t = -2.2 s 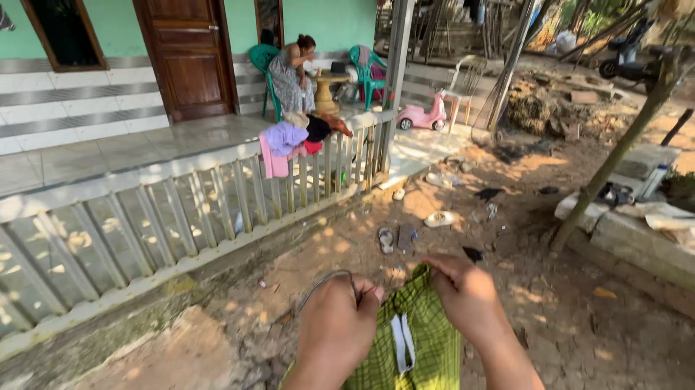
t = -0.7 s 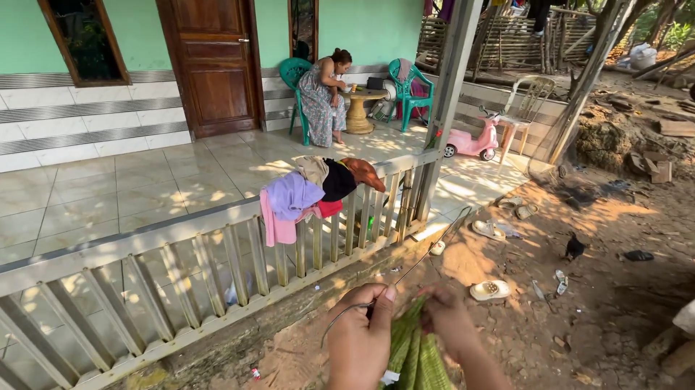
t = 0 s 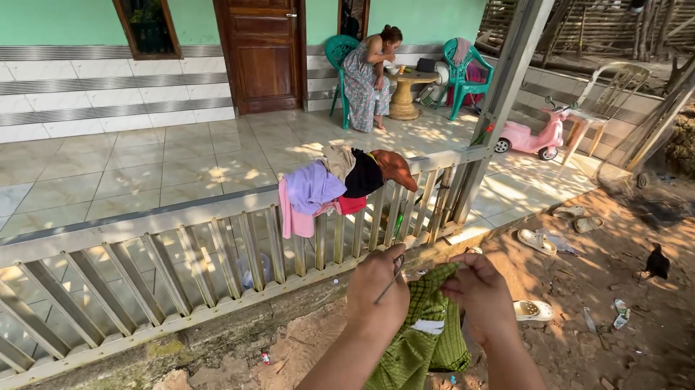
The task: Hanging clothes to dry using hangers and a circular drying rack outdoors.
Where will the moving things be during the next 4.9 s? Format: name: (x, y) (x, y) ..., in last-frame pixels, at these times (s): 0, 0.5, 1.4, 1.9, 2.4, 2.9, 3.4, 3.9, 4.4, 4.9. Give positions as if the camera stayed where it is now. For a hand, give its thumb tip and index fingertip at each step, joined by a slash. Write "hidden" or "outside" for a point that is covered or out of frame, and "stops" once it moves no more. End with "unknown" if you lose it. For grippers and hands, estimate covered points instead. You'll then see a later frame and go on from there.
green plaid garment: (426, 330) (417, 239) (393, 178) (388, 133) (360, 155) (350, 183) (354, 176) (400, 154) stops
dark wire hanger: (396, 271) (396, 193) (369, 127) (362, 93) (352, 97) (352, 105) (353, 109) (377, 103) (369, 132) (412, 161)
left hand: (393, 269)/(400, 250) (412, 199)/(407, 187) (371, 127)/(368, 133) (363, 97)/(362, 94) (353, 100)/(351, 96) (353, 105)/(350, 104) (352, 109)/(352, 109) (376, 101)/(374, 102) (382, 99)/(373, 103) (417, 135)/(398, 147)
right hand: (460, 267)/(451, 262) (442, 182)/(434, 177) (403, 148)/(403, 154) (406, 96)/(403, 99) (366, 112)/(363, 110) (351, 163)/(349, 166) (355, 147)/(353, 142) (377, 111)/(373, 95) (386, 126)/(380, 128) (410, 139)/(400, 143)

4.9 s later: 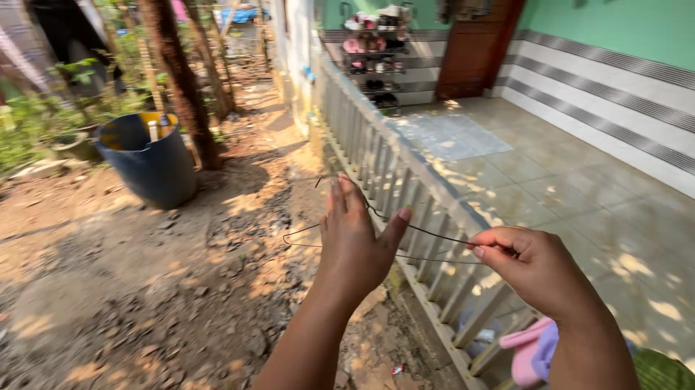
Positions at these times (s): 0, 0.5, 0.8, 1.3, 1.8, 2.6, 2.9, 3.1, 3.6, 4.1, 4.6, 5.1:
dark wire hanger: (386, 233) outside outside outside outside outside outside outside outside outside outside outside
left hand: (407, 211)/(342, 177) (288, 374)/(163, 319) outside outside outside outside outside outside outside outside outside outside
right hand: (477, 251)/(471, 245) (357, 336)/(356, 316) (229, 389)/(235, 363) (2, 340)/(12, 317) (22, 278)/(32, 267) outside outside outside outside outside outside outside

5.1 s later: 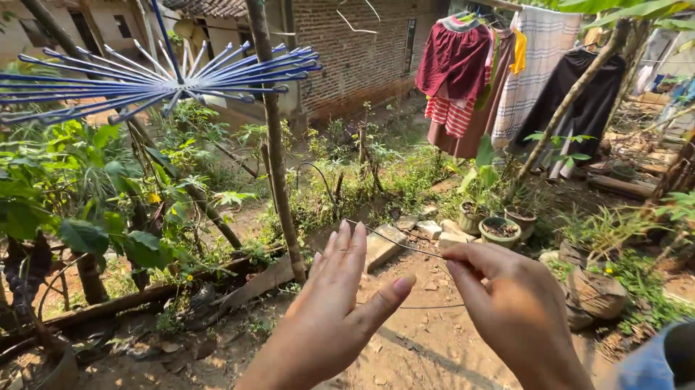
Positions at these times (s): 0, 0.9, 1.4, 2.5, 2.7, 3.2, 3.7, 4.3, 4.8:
dark wire hanger: (386, 265) (394, 86) (362, 34) (340, 12) (339, 16) (338, 26) hidden hidden hidden
left hand: (408, 284)/(357, 227) (403, 102)/(371, 92) (380, 39)/(356, 31) (368, 14)/(352, 9) (365, 19)/(349, 15) (398, 64)/(385, 55) (436, 79)/(423, 76) (438, 70)/(427, 65) (440, 66)/(431, 63)
right hand: (446, 262)/(449, 247) (432, 99)/(434, 96) (395, 41)/(394, 40) (354, 14)/(355, 10) (345, 22)/(347, 15) (405, 68)/(410, 58) (441, 91)/(446, 78) (444, 80)/(452, 71) (446, 72)/(453, 64)

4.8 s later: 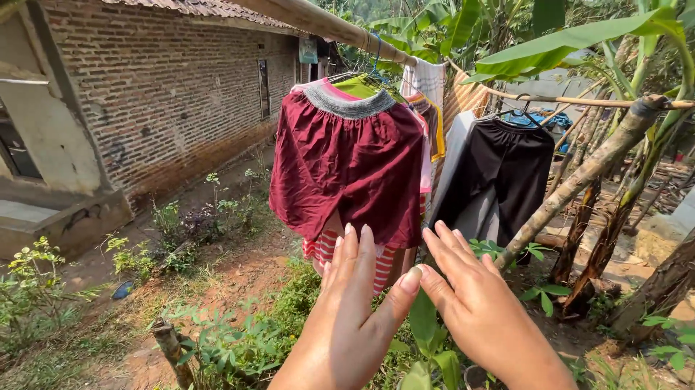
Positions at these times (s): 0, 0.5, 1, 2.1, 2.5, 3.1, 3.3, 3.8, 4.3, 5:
maroon shorts with gray waistband: (347, 163) (347, 163) (338, 155) (394, 199) (415, 238) outside outside hidden hidden hidden
silver wire hanger: (345, 76) (345, 76) (345, 76) (360, 106) (369, 146) (483, 264) (602, 329) hidden hidden hidden
left hand: (412, 277)/(360, 231) (385, 201)/(348, 177) (394, 155)/(362, 140) (404, 168)/(370, 150) (431, 223)/(393, 190) outside/(514, 296) outside/(623, 360) unknown
right hand: (424, 274)/(426, 227) (396, 188)/(402, 163) (395, 124)/(404, 106) (426, 149)/(424, 146) (454, 201)/(452, 199) outside/(643, 378) outside unknown

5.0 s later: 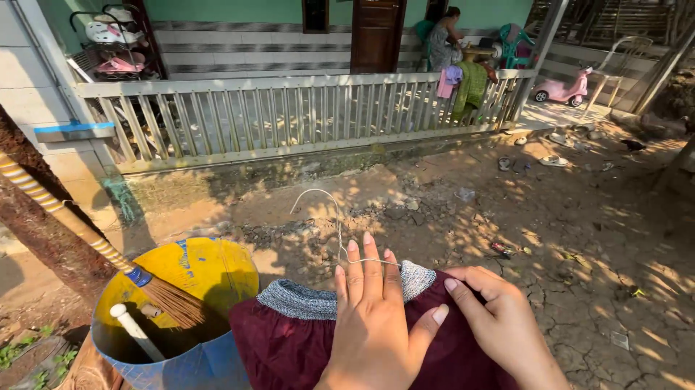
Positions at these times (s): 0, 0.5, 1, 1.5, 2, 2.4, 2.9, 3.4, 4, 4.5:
maroon shorts with gray waistband: (364, 330) (406, 276) (471, 244) (512, 194) (528, 175) (528, 149) (516, 120) (527, 100) (534, 88) (555, 81)
silver wire hanger: (343, 256) (374, 229) (449, 198) (497, 152) (525, 135) (511, 116) (510, 95) (511, 76) (530, 65) (539, 61)
left hand: (440, 311)/(381, 253) (436, 267)/(407, 226) (457, 183)/(445, 177) (511, 135)/(495, 130) (549, 124)/(541, 134) (530, 112)/(523, 119) (524, 93)/(516, 101) (525, 69)/(520, 75) (544, 56)/(539, 62) (553, 52)/(548, 56)
right hand: (451, 286)/(443, 279) (471, 258)/(469, 254) (532, 215)/(530, 212) (574, 164)/(567, 163) (578, 144)/(576, 141) (549, 124)/(546, 122) (536, 107)/(533, 107) (543, 84)/(538, 85) (560, 72)/(556, 72) (577, 68)/(573, 67)

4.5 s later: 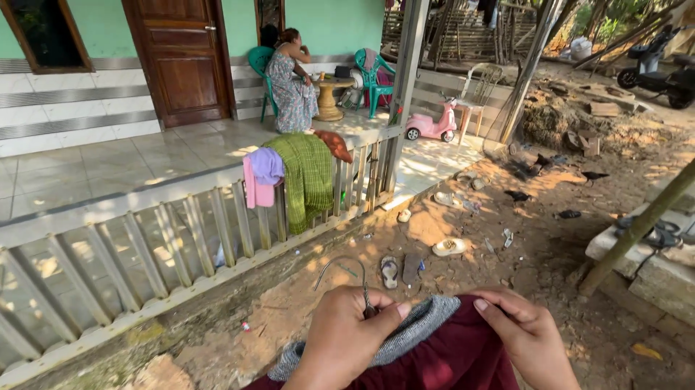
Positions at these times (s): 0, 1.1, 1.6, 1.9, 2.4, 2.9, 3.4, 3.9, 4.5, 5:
maroon shorts with gray waistband: (429, 352) (419, 243) (432, 213) (429, 209) (398, 197) (390, 159) (370, 126) (337, 128) (341, 163) (341, 163)
silver wire hanger: (368, 309) (385, 192) (401, 164) (397, 161) (372, 127) (362, 109) (350, 107) (324, 106) (331, 115) (351, 118)
left hand: (404, 311)/(392, 316) (410, 172)/(407, 180) (424, 142)/(422, 150) (421, 136)/(420, 144) (382, 117)/(385, 120) (365, 110)/(362, 108) (356, 103)/(352, 102) (331, 102)/(322, 105) (338, 109)/(325, 112) (362, 112)/(342, 119)
right hand: (482, 309)/(471, 298) (475, 184)/(471, 180) (478, 157)/(477, 154) (478, 155)/(475, 153) (409, 155)/(406, 154) (407, 119)/(404, 119) (378, 90)/(375, 90) (338, 87)/(337, 86) (327, 125)/(321, 124) (349, 125)/(335, 118)

